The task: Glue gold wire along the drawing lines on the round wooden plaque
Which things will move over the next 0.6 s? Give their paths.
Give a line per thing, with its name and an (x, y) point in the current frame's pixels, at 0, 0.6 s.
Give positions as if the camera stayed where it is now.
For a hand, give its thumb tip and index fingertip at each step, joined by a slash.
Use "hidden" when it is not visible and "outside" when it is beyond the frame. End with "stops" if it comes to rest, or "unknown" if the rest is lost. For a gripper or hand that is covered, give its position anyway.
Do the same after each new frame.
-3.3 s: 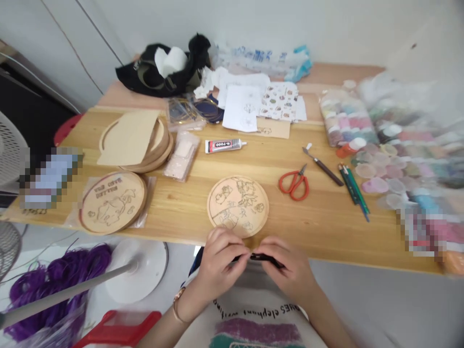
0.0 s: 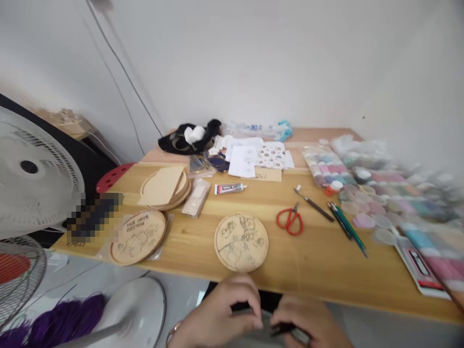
black tweezers: (284, 329) (268, 312)
thin gold wire strand: (296, 286) (287, 278)
left hand: (266, 324)/(258, 327) (249, 301)/(249, 306)
right hand: (279, 333)/(271, 337) (270, 308)/(260, 312)

